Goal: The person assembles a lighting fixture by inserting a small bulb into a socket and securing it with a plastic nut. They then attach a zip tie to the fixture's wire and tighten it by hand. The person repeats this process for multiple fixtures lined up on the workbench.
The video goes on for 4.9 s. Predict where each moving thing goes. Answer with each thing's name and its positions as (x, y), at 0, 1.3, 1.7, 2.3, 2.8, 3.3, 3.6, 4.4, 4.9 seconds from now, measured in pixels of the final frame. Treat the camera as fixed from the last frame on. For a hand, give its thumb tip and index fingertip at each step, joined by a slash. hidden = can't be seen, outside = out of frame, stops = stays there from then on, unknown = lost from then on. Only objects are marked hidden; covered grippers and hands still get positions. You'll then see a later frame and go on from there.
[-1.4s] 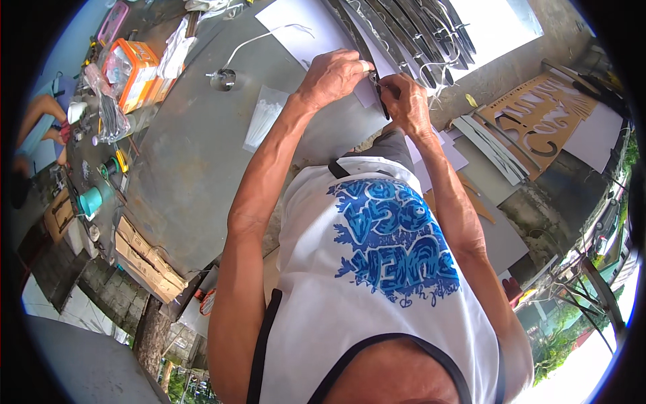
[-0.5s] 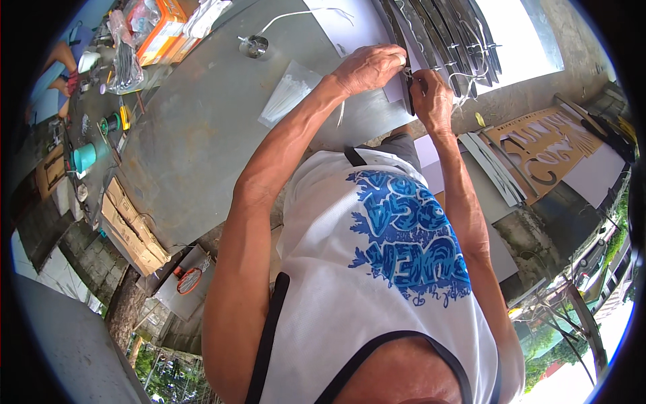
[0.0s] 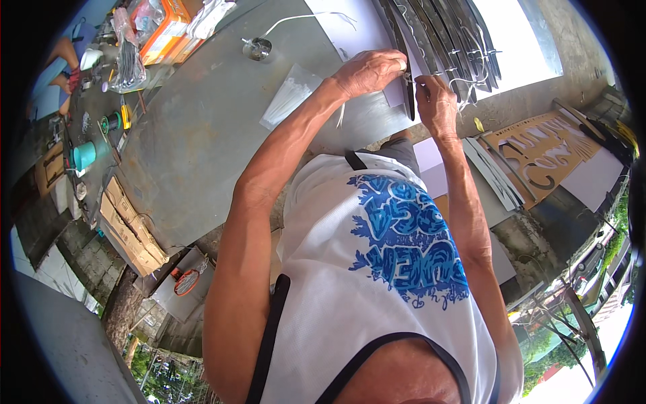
curved black fixture strip: (402, 48) (394, 39) (392, 32) (389, 25) (390, 26) (395, 41) (396, 43) (393, 35) (393, 37)
right hand: (421, 86)/(420, 81) (413, 86)/(414, 82) (408, 87)/(409, 83) (403, 89)/(408, 83) (404, 86)/(407, 83) (414, 87)/(413, 82) (411, 82)/(411, 77) stops

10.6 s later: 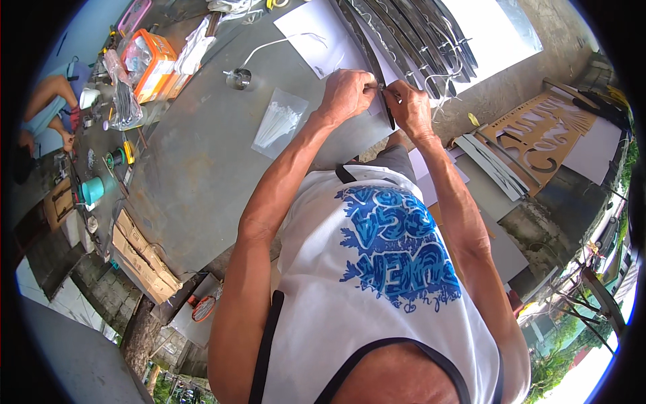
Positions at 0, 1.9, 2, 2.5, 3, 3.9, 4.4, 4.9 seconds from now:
curved black fixture strip: (369, 56) (364, 48) (364, 47) (362, 49) stops
left hand: (374, 90)/(374, 84) (377, 88)/(374, 74) (376, 89)/(373, 67) (375, 88)/(382, 78) (375, 87)/(378, 83) (377, 86)/(373, 84) (379, 87)/(375, 81) (376, 92)/(374, 87)

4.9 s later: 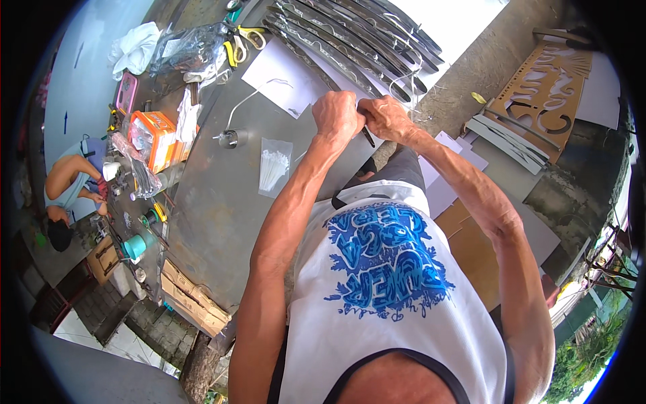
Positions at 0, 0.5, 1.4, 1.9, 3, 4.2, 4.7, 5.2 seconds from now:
curved black fixture strip: (323, 76) (327, 81) (334, 79) (335, 73) (337, 74) (330, 70) (317, 76) (317, 76)
white zip tie: hidden hidden (351, 113) (357, 111) (366, 119) (332, 111) (325, 116) (325, 116)
left hand: (352, 112)/(350, 108) (355, 116)/(350, 114) (347, 125)/(347, 103) (352, 123)/(355, 106) (357, 136)/(371, 118) (302, 112)/(306, 100) (342, 126)/(343, 119) (372, 119)/(370, 107)
right hand: (368, 118)/(364, 114) (368, 117)/(366, 116) (385, 149)/(375, 129) (370, 151)/(369, 120) (384, 144)/(387, 136) (370, 136)/(375, 129) (408, 132)/(416, 120) (406, 125)/(406, 119)

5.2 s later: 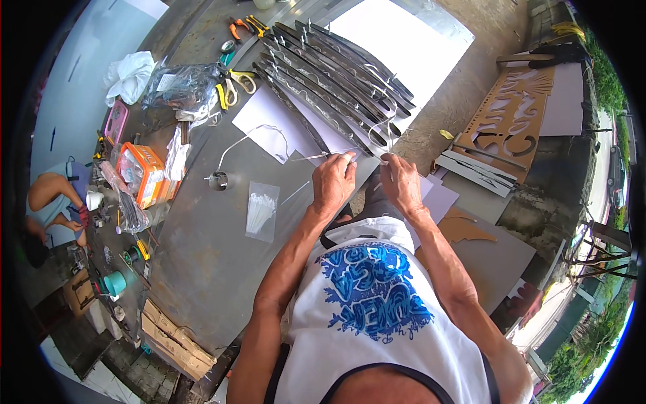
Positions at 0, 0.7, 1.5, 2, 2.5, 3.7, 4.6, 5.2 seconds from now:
white zip tie: (296, 192) (296, 192) (296, 192) (296, 192) (290, 200) (292, 203) (349, 178) (348, 168)
curved black strip with white wire: (325, 112) (325, 112) (305, 109) (306, 107) (311, 120) stops
left hand: (353, 164)/(352, 153) (369, 167)/(367, 164) (361, 152)/(354, 153) (361, 170)/(354, 169) (294, 202)/(291, 202) (298, 205)/(292, 203) (371, 153)/(365, 148) (351, 150)/(350, 142)
right hand: (384, 168)/(383, 162) (376, 149)/(366, 145) (358, 140)/(352, 132) (367, 137)/(354, 137) (362, 151)/(351, 144) (309, 209)/(306, 202) (364, 188)/(360, 181) (360, 175)/(356, 169)

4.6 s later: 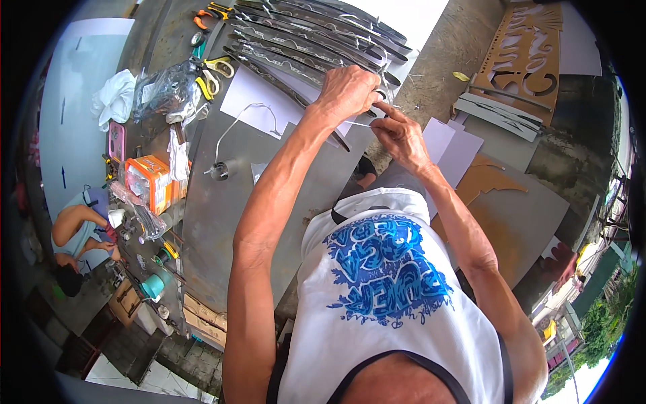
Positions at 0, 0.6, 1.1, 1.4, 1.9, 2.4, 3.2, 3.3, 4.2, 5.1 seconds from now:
white zip tie: (356, 123) (353, 113) (348, 112) (344, 113) (340, 113) (353, 100) (347, 96) (347, 96) (341, 100) (342, 104)
left hand: (377, 95)/(369, 91) (354, 95)/(353, 87) (350, 98)/(346, 93) (347, 92)/(343, 88) (338, 91)/(332, 88) (335, 96)/(332, 92) (336, 96)/(335, 90) (335, 97)/(336, 92) (337, 108)/(334, 96) (339, 110)/(338, 92)
right hand: (379, 134)/(373, 127) (371, 120)/(366, 115) (366, 118)/(361, 113) (365, 117)/(360, 113) (365, 117)/(360, 113) (379, 111)/(376, 104) (368, 105)/(360, 95) (363, 104)/(355, 95) (358, 100)/(349, 96) (348, 117)/(351, 106)

